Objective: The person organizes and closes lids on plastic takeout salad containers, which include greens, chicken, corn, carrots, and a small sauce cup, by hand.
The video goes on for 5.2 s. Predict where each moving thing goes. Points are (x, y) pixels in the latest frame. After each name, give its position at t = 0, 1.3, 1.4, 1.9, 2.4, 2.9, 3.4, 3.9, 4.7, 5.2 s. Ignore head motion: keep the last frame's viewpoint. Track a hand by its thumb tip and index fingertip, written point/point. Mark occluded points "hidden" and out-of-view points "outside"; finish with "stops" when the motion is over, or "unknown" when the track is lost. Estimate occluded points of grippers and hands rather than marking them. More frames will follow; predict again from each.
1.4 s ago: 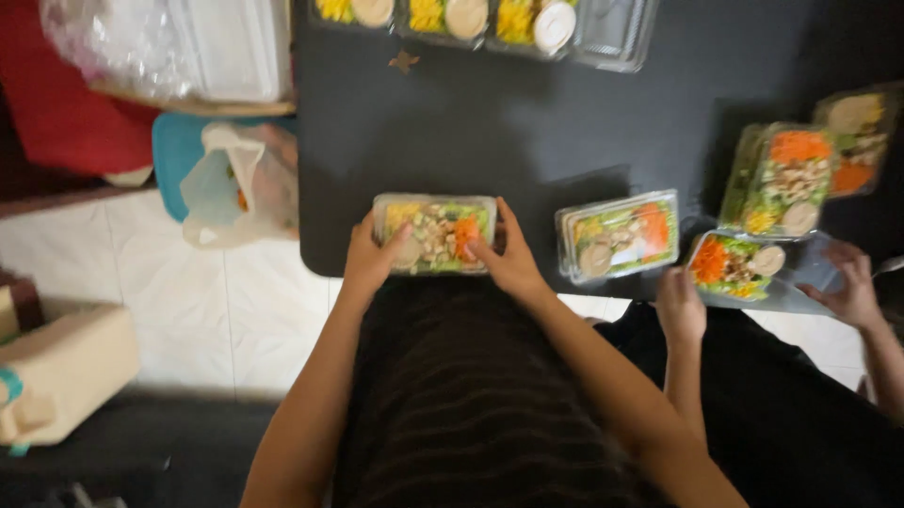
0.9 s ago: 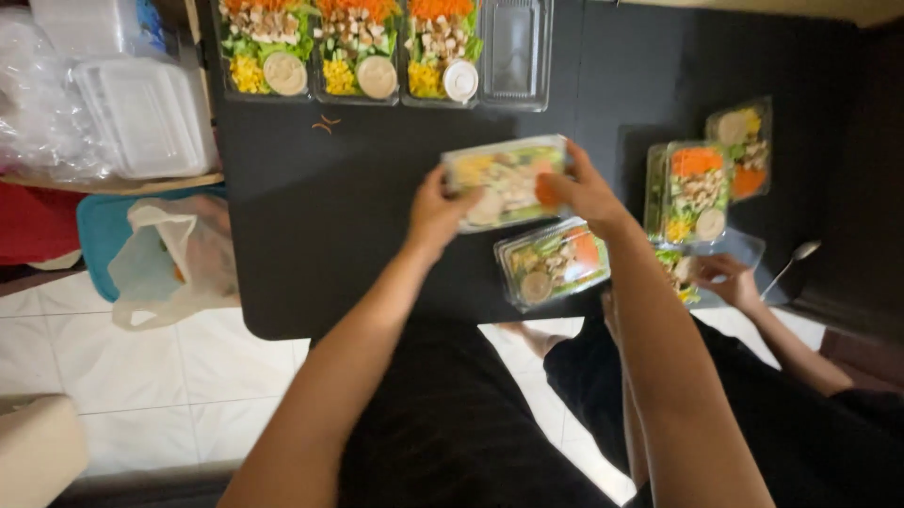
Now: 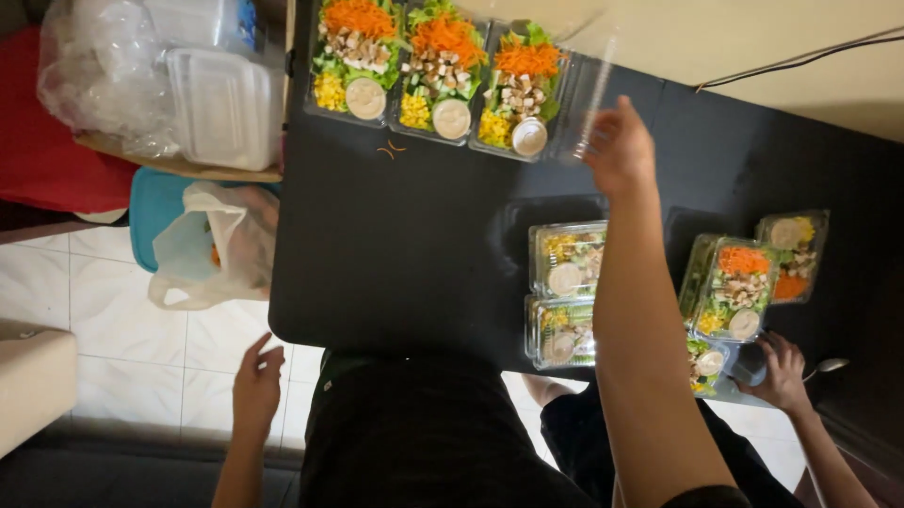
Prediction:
clear plastic salad container: (520, 90) (526, 100) (533, 103) (443, 235) (371, 287) stops
small green vegetable piece: hidden hidden hidden (512, 92) (512, 92) (511, 95) (417, 210) hidden hidden hidden
left hand: (279, 351)/(273, 335) (264, 400)/(258, 385) (261, 389)/(257, 373) (385, 298)/(364, 255) (333, 307)/(309, 240) (312, 373)/(291, 306) (275, 330)/(270, 295) (272, 325)/(275, 292) (283, 331)/(292, 289) (285, 362)/(289, 293)
right hand: (624, 101)/(600, 121) (536, 109)/(563, 121) (542, 114)/(569, 123) (440, 258)/(472, 238) (457, 304)/(466, 290) (507, 110)/(511, 85) (421, 213)/(417, 204) (348, 278)/(350, 268) (411, 326)/(428, 313) (419, 324)/(424, 310)

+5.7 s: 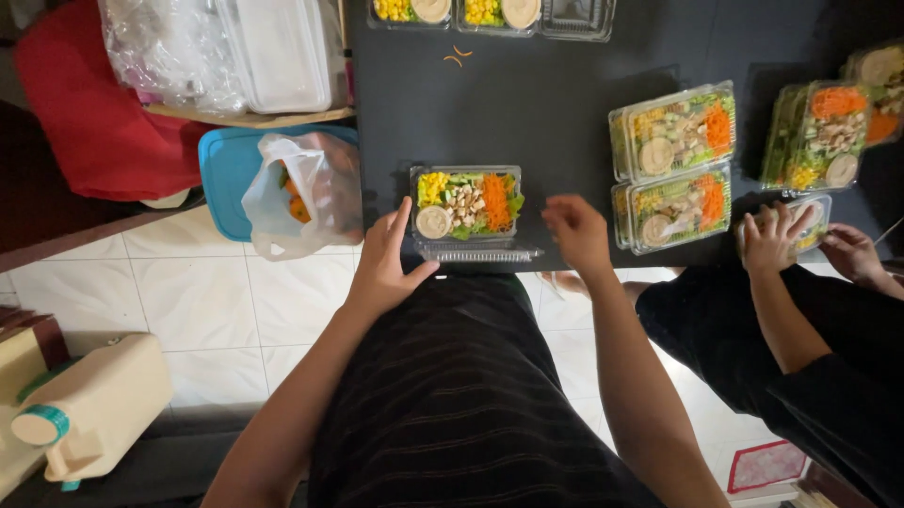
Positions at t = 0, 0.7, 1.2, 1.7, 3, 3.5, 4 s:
clear plastic salad container: (468, 205) (469, 204) (467, 206) (464, 222) (460, 245) stops
left hand: (438, 263)/(408, 196) (446, 203)/(433, 160) (443, 199)/(429, 165) (426, 200)/(419, 179) (411, 239)/(431, 215) (415, 243)/(447, 215) (412, 221)/(417, 202)
right hand: (553, 220)/(548, 204) (513, 202)/(524, 186) (517, 190)/(523, 186) (517, 190)/(517, 193) (500, 281)/(514, 216) stops

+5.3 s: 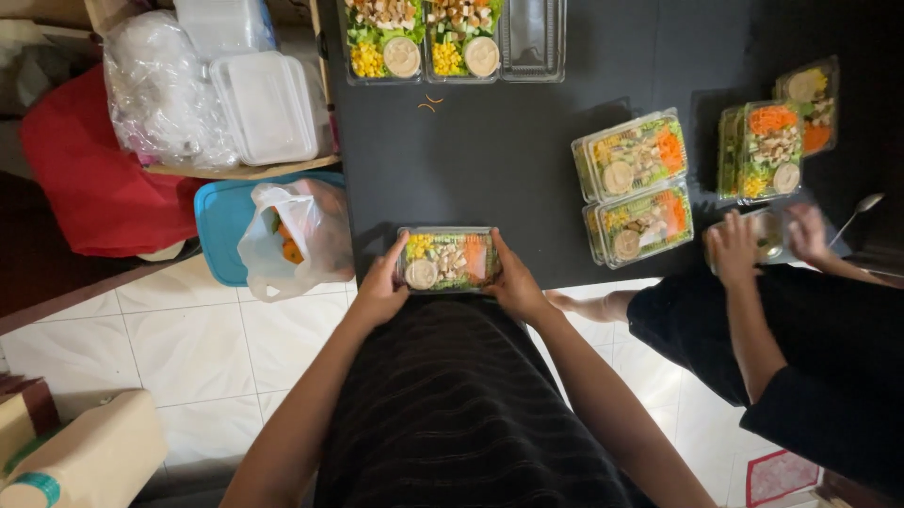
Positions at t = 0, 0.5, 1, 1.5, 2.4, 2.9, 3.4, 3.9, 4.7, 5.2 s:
clear plastic salad container: (446, 261) (451, 256) (453, 254) (494, 256) (640, 155) stops
clear plastic salad container: (463, 28) (463, 28) (463, 28) (463, 28) (463, 28) (463, 28) (469, 28) (460, 22) (494, 51) (472, 224)
left hand: (407, 290)/(406, 233) (473, 259)/(470, 218) (473, 252)/(469, 216) (461, 250)/(459, 231) (590, 131)/(597, 110) (556, 183)/(555, 148) (388, 450)/(378, 451) (392, 431)/(381, 419) (333, 350)/(325, 337) (446, 247)/(427, 226)
right hand: (486, 290)/(497, 228) (486, 285)/(499, 224) (487, 283)/(511, 227) (535, 264)/(546, 263) (660, 293)/(651, 299) (615, 74)/(616, 55) (525, 19)/(527, 31) (472, 37)/(501, 35) (505, 83)/(523, 61) (473, 242)/(493, 221)

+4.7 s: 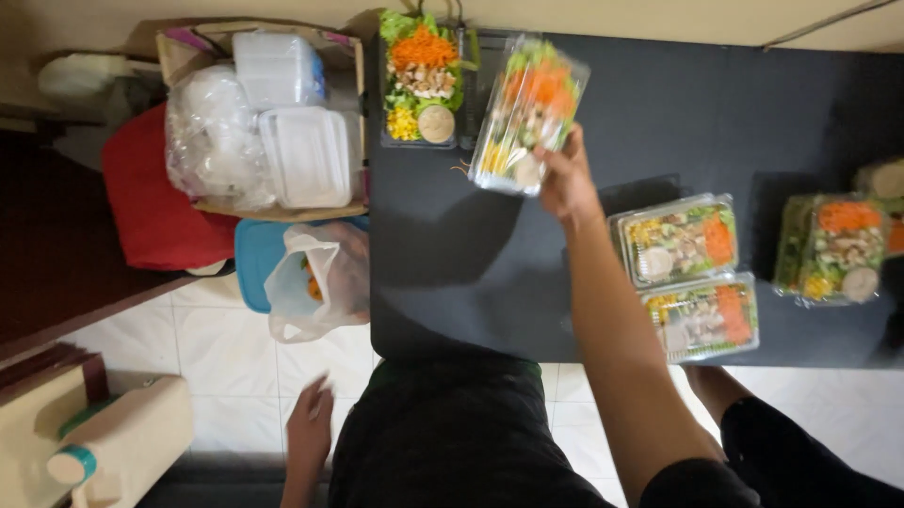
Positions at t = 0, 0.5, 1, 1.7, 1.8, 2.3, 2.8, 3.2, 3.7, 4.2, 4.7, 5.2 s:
clear plastic salad container: (528, 116) (490, 280) (473, 305) (473, 305) (473, 306) (472, 305) (475, 302) (472, 310) (467, 314) stops
left hand: (333, 394)/(330, 377) (457, 307)/(442, 281) (425, 331)/(408, 273) (439, 368)/(415, 300) (439, 369)/(413, 301) (444, 379)/(414, 304) (443, 356)/(414, 294) (438, 347)/(426, 296) (434, 341)/(428, 288) (431, 340)/(422, 282) stops
right hand: (534, 154)/(556, 132) (486, 306)/(512, 283) (543, 311)/(549, 302) (535, 305)/(534, 301) (544, 307)/(543, 301) (522, 309)/(521, 300) (537, 291)/(535, 273) (518, 291)/(499, 277) (511, 302)/(502, 302) (511, 321)/(502, 304) (518, 317)/(502, 299) (523, 322)/(513, 299)

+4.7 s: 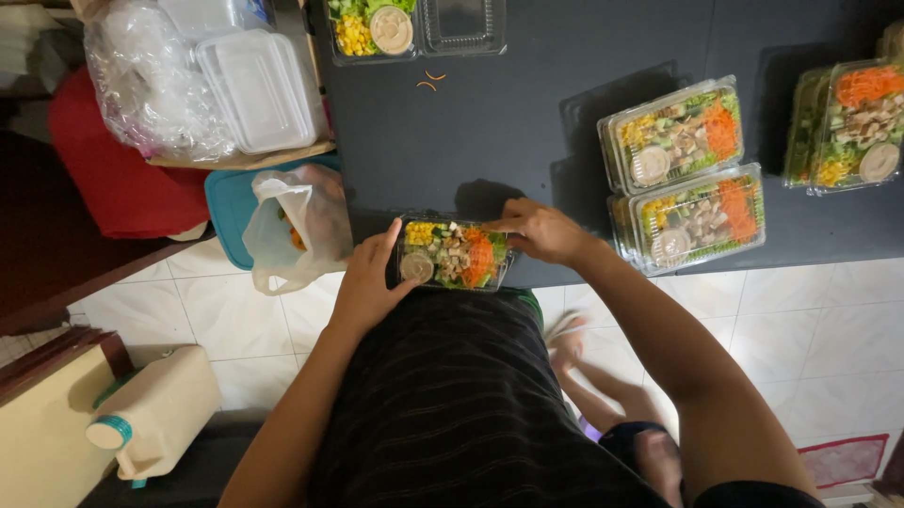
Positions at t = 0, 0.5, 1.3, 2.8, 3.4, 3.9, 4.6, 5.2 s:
left hand: (416, 280)/(397, 216) (419, 281)/(404, 214) (418, 281)/(404, 214) (419, 307)/(402, 231) (422, 310)/(403, 236) (429, 313)/(419, 240) (476, 257)/(476, 208) (452, 241)/(472, 205)
right hand: (506, 247)/(487, 230) (512, 251)/(499, 229) (496, 228)/(495, 231) (516, 255)/(518, 253) (513, 246)/(511, 243) (501, 244)/(496, 234) (496, 246)/(494, 234) (511, 235)/(494, 225)

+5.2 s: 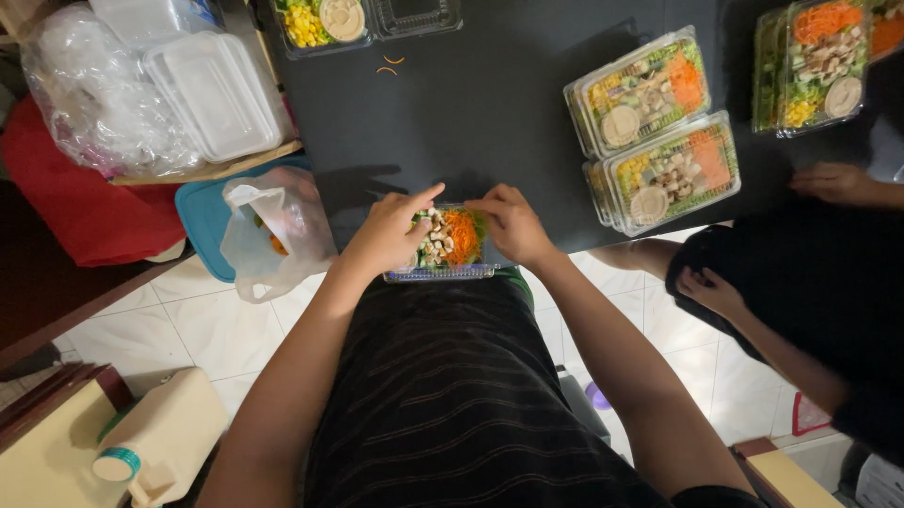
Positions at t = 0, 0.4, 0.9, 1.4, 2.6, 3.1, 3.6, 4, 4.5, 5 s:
clear plastic salad container: (438, 238) (441, 238) (440, 236) (443, 242) (439, 240) (448, 225) (644, 102) (667, 84) (679, 80) (679, 80)
clear plastic salad container: (323, 18) (323, 18) (323, 18) (323, 18) (323, 18) (323, 18) (323, 18) (323, 18) (323, 18) outside
left hand: (428, 225)/(443, 187) (428, 222)/(446, 189) (451, 248)/(445, 199) (435, 231)/(442, 191) (395, 276)/(386, 225) (426, 238)/(387, 194) (589, 118)/(568, 73) (554, 44)/(541, 9) (403, 83)/(413, 69) (390, 80)/(399, 66)
right hand: (487, 213)/(469, 205) (491, 217)/(475, 212) (479, 251)/(487, 241) (478, 218)/(486, 200) (485, 264)/(485, 205) (481, 236)/(500, 186) (692, 85)/(718, 49) (721, 69)/(752, 18) (770, 159)/(788, 117) (696, 213)/(700, 175)

